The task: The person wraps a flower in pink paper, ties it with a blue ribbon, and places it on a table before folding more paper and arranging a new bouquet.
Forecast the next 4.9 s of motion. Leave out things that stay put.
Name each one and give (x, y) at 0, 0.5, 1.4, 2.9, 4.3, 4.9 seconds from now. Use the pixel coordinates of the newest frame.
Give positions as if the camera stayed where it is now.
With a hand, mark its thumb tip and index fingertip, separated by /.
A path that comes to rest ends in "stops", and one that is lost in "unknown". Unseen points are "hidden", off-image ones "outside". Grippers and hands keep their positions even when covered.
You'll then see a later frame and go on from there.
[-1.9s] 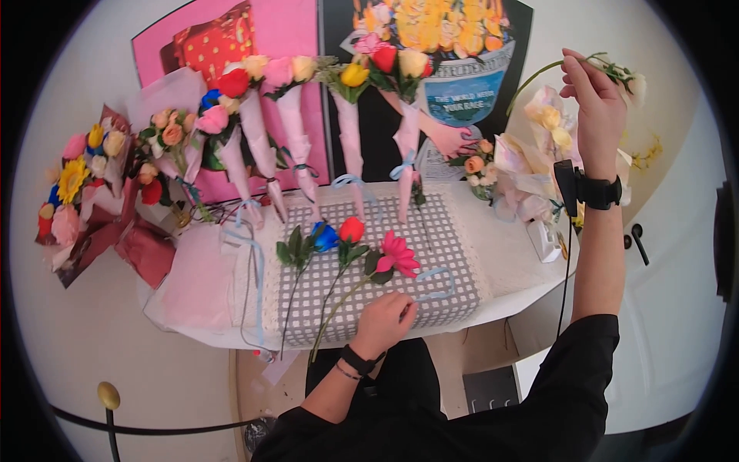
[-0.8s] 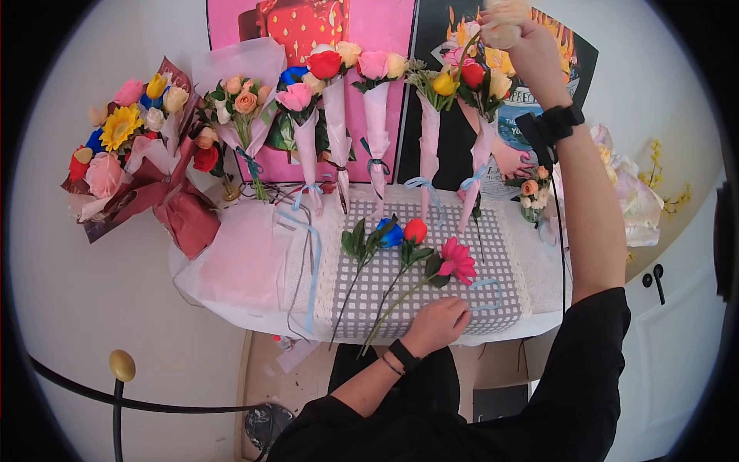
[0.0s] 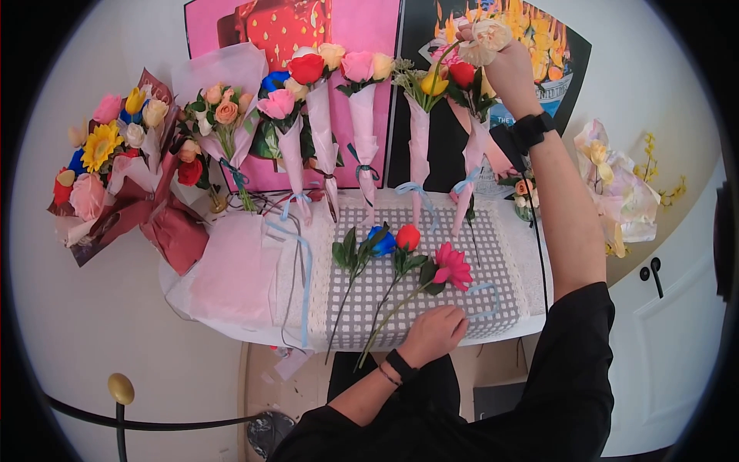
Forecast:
white flower stem: (473, 42) (476, 32) (482, 36) (486, 85) (441, 62) (445, 77)
right hand: (470, 45)/(464, 34) (478, 37)/(467, 29) (474, 41)/(464, 33) (455, 68)/(450, 71) (436, 55)/(440, 61) (426, 70)/(428, 77)

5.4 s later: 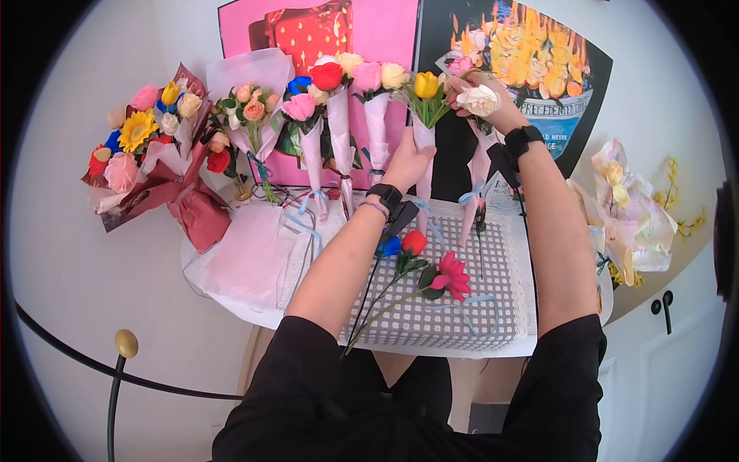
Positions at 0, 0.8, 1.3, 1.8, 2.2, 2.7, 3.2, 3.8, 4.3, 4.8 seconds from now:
white flower stem: (473, 95) (469, 99) (564, 168) (544, 209) (620, 271) (607, 376) (582, 390) (591, 381) (509, 335) (506, 341)
yellow tulip bouquet in pink paper: (425, 139) (419, 135) (440, 142) (438, 149) (475, 144) (513, 198) (516, 200) (516, 203) (515, 191) (511, 184)
left hand: (434, 150)/(422, 133) (429, 152)/(420, 126) (453, 148)/(450, 133) (464, 149)/(452, 141) (501, 163)/(477, 122) (508, 216)/(513, 183) (507, 222)/(510, 190) (510, 227)/(507, 191) (503, 218)/(503, 187) (516, 212)/(504, 180)
right hand: (448, 86)/(451, 91) (455, 64)/(455, 68) (538, 129)/(527, 126) (506, 185)/(496, 187) (596, 224)/(587, 208) (612, 323)/(622, 300) (588, 311)/(606, 314) (580, 272)/(596, 264) (516, 261)/(532, 241) (508, 306)/(529, 303)

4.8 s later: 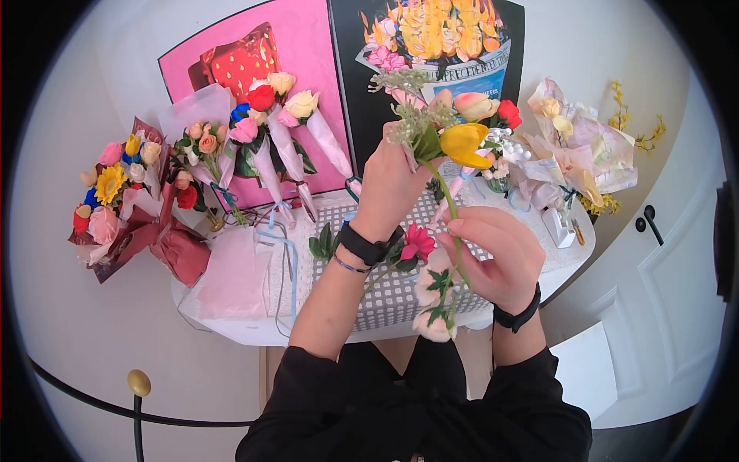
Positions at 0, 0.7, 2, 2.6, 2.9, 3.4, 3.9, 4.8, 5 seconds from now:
white flower stem: (450, 260) (519, 229) (457, 230) (469, 231) (443, 225) (445, 225) (458, 235) (451, 227) (441, 231)
yellow tulip bouquet in pink paper: (436, 139) (444, 148) (450, 154) (459, 157) (457, 159) (451, 158) (447, 160) (465, 161) (461, 160)
left hand: (442, 159)/(421, 134) (436, 169)/(423, 138) (438, 173)/(432, 143) (447, 176)/(435, 146) (451, 182)/(436, 149) (438, 178)/(433, 150) (428, 177)/(423, 148) (437, 183)/(433, 157) (435, 186)/(434, 159)
right hand: (443, 230)/(454, 216) (481, 191)/(483, 169) (451, 192)/(456, 175) (462, 198)/(462, 183) (446, 198)/(445, 179) (440, 195)/(448, 180) (448, 214)/(450, 192) (446, 190)/(455, 175) (444, 191)/(452, 177)

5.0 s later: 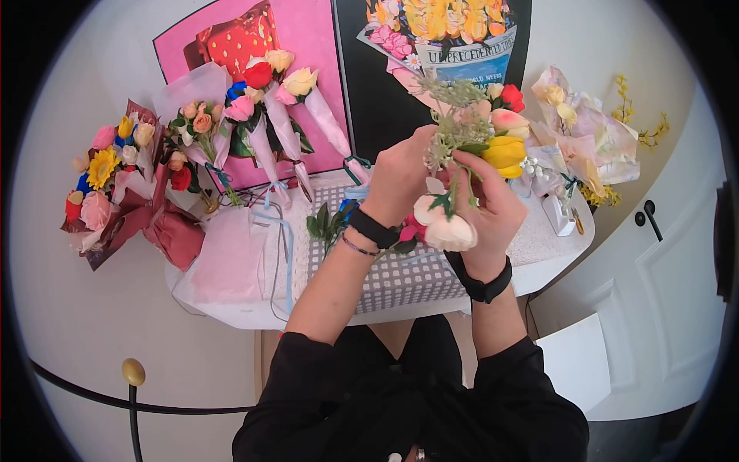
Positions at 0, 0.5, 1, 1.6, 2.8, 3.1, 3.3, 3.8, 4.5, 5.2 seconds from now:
white flower stem: (446, 210) (460, 203) (457, 205) (489, 226) (471, 210) (442, 169) (410, 108) (316, 81) (321, 76) (145, 122)
yellow tulip bouquet in pink paper: (466, 139) (497, 151) (530, 153) (505, 167) (251, 188) (401, 90) (389, 65) (420, 64) (417, 85) (433, 75)
left hand: (439, 165)/(439, 136) (448, 165)/(441, 137) (448, 172)/(446, 143) (446, 166)/(442, 139) (446, 158)/(433, 123) (444, 109)/(406, 83) (417, 70)/(389, 63) (409, 60)/(413, 78) (354, 60)/(352, 59) (117, 104)/(141, 101)
right hand: (450, 169)/(458, 155) (447, 170)/(455, 155) (449, 166)/(457, 152) (453, 180)/(469, 172) (451, 169)/(467, 151) (450, 162)/(468, 139) (454, 166)/(461, 145) (401, 191)/(401, 174) (414, 178)/(419, 165) (419, 127)/(422, 122)

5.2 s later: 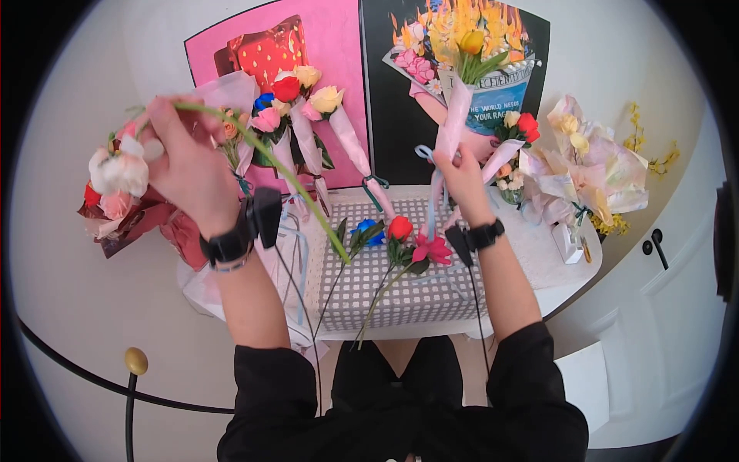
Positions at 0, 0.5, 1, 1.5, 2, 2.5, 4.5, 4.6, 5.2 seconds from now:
white flower stem: (185, 125) (213, 225) (258, 200) (261, 207) (247, 216) (256, 218) hidden hidden (270, 236)
yellow tulip bouquet in pink paper: (456, 113) (409, 124) (367, 137) stops
red and cream rose bouquet in pink paper: (503, 154) (503, 154) (503, 153) (492, 145) (423, 118) (400, 130) (445, 129) (437, 129) (431, 130)
left hand: (158, 104)/(181, 104) (216, 200)/(224, 209) (272, 182)/(278, 192) (282, 193)/(287, 203) (268, 208)/(272, 215) (275, 210)/(279, 218) unknown
right hand: (438, 153)/(441, 148) (404, 163)/(413, 158) (488, 157)/(499, 156) (475, 154)/(483, 159) (417, 140)/(435, 134) (408, 157)/(426, 140) (432, 157)/(443, 158) (428, 159)/(435, 165) (425, 156)/(442, 164)

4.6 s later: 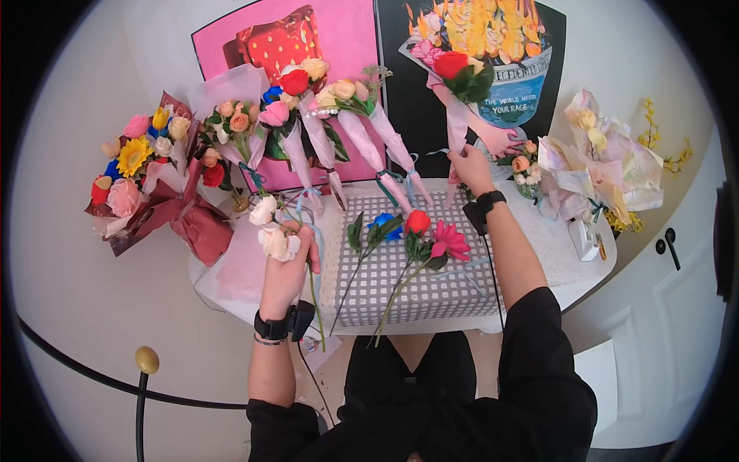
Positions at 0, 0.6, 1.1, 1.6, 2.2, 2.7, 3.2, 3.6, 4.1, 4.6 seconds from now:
white flower stem: hidden (287, 232) (288, 232) (285, 234) (292, 238) (287, 246) (286, 248) (297, 226) (356, 139) (369, 126)
yellow tulip bouquet in pink paper: (383, 129) (383, 129) (383, 129) (383, 129) (384, 128) (399, 120) (404, 120) (402, 118) (403, 119) (401, 114)
pink and cream rose bouquet in pink paper: (356, 134) (356, 134) (356, 134) (356, 134) (356, 134) (356, 134) (356, 134) (356, 134) (354, 125) (349, 103)
right hand: (447, 152)/(454, 159) (444, 149)/(461, 157) (440, 150)/(467, 135) (450, 151)/(463, 155) (405, 150)/(412, 138) (403, 147)/(411, 148) (402, 146)/(419, 142) (402, 143)/(413, 145) (407, 145)/(413, 150) (401, 143)/(408, 147)

